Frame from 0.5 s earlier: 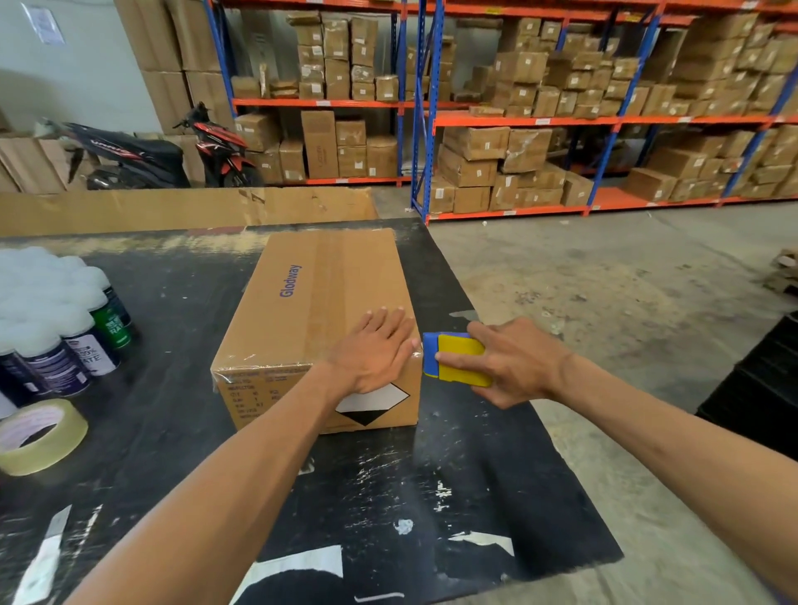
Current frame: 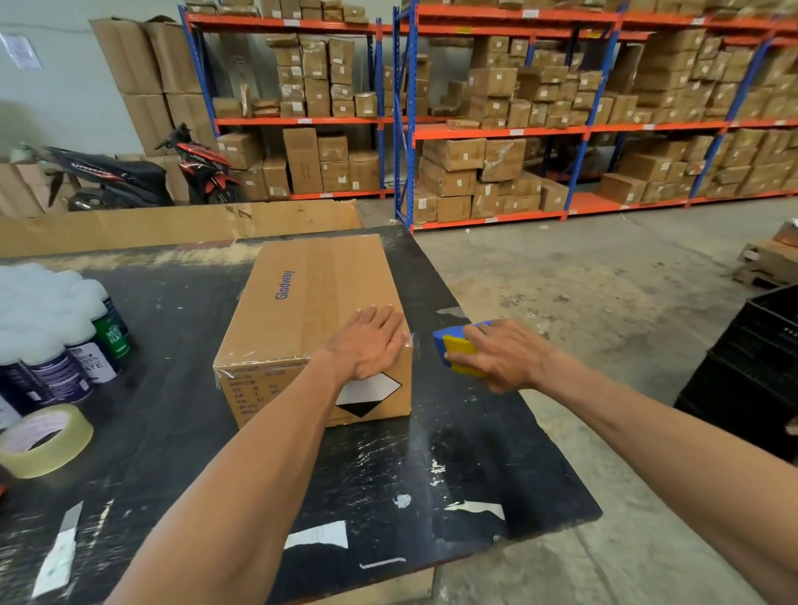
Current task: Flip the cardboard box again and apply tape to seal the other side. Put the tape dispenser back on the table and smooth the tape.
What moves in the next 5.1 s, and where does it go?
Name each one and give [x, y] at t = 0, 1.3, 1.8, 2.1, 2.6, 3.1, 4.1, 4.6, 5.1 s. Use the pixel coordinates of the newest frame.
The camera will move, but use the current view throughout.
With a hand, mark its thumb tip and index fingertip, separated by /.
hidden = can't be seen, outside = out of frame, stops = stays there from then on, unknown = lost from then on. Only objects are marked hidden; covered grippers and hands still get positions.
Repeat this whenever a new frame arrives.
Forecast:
brown Glodway cardboard box: [317, 324] [304, 316] [306, 320] [293, 319] [290, 311] stops
yellow and blue tape dispenser: [464, 352] [439, 369] [434, 362] [446, 331] [460, 293] [477, 294] [472, 324] [447, 377] [412, 403]
left hand: [402, 331]/[398, 313] [313, 348]/[307, 313] [275, 355]/[286, 317] [361, 317]/[339, 294] [363, 309]/[333, 327] [409, 315]/[384, 302] [429, 323]/[419, 322] [352, 348]/[357, 293] [356, 345]/[358, 292]
right hand: [495, 377]/[465, 357] [425, 355]/[438, 336] [421, 345]/[427, 336] [435, 313]/[435, 302] [457, 275]/[453, 263] [469, 275]/[470, 262] [458, 303]/[462, 289] [428, 360]/[425, 354] [404, 382]/[414, 398]

